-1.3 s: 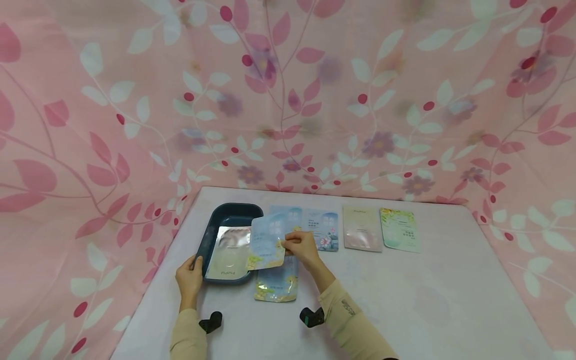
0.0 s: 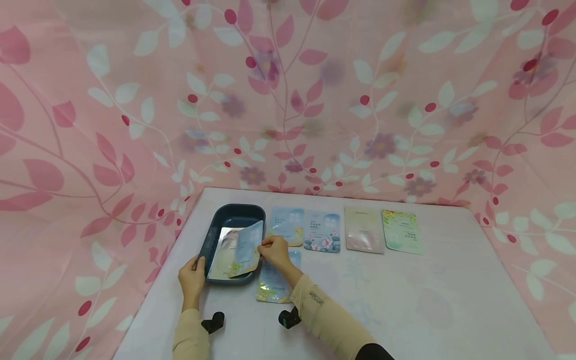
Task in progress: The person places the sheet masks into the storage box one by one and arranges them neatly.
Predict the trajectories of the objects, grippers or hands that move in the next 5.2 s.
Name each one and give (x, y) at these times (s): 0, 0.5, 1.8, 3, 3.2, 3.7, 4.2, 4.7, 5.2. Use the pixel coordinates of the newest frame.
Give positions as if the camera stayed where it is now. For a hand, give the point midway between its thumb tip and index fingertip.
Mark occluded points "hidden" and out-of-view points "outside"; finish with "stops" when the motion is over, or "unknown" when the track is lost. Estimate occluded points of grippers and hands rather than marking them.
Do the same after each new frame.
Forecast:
light blue sheet mask packet with yellow flowers: (246, 249) (239, 251) (232, 254) stops
right hand: (257, 248) (248, 250) (246, 259) (267, 245) (276, 248) (289, 257) (296, 267) (294, 269) (294, 272)

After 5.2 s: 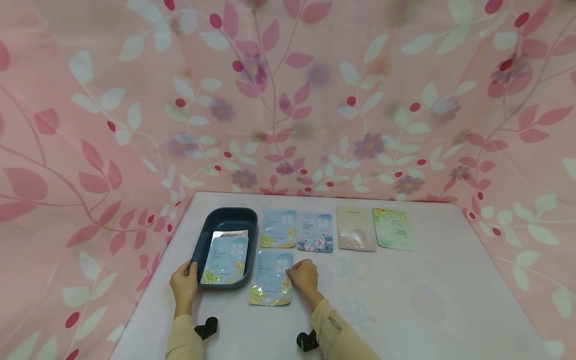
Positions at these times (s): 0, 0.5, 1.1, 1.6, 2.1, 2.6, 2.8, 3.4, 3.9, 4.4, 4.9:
light blue sheet mask packet with yellow flowers: (272, 277) (273, 277) (277, 277) (283, 266) (278, 253) (270, 249) (265, 248) (250, 247) (244, 250) (233, 254) (226, 257)
right hand: (288, 274) (290, 272) (293, 270) (295, 257) (290, 242) (283, 236) (279, 234) (261, 236) (255, 239) (248, 245) (243, 248)

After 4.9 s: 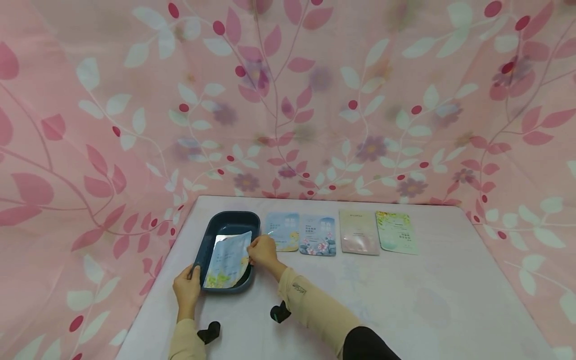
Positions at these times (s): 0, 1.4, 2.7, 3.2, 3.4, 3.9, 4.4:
right hand: (245, 251) (244, 259) (238, 259) (255, 253) (265, 256) (299, 258) (336, 250)

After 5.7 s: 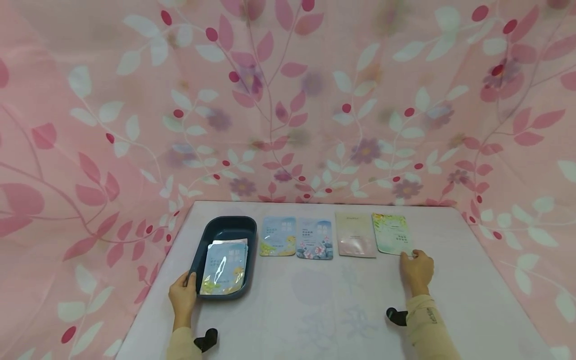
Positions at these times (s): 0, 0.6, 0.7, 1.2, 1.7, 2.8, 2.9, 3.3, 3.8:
green sheet mask packet: (392, 234) (392, 234) (392, 234) (392, 234) (393, 235) (396, 237) (397, 236) (392, 236) (376, 233)
right hand: (410, 255) (409, 254) (409, 253) (412, 254) (413, 255) (416, 255) (415, 254) (412, 258) (398, 254)

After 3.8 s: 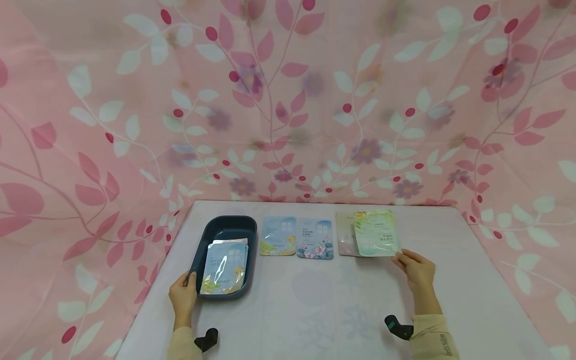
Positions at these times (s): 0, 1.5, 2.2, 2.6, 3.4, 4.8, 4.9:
green sheet mask packet: (376, 233) (295, 237) (261, 242) (247, 248) (240, 251) (230, 257) (229, 257)
right hand: (399, 254) (318, 252) (281, 253) (265, 258) (254, 259) (239, 272) (238, 271)

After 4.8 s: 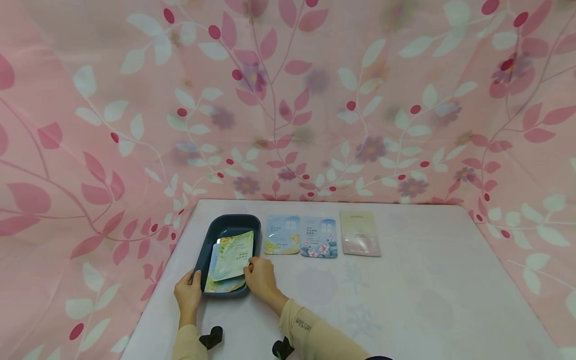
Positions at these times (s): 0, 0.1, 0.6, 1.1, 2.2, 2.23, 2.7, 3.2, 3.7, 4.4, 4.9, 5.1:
right hand: (243, 270) (242, 269) (241, 271) (257, 261) (329, 245) (331, 244) (365, 244) (377, 249) (376, 251) (376, 254) stops

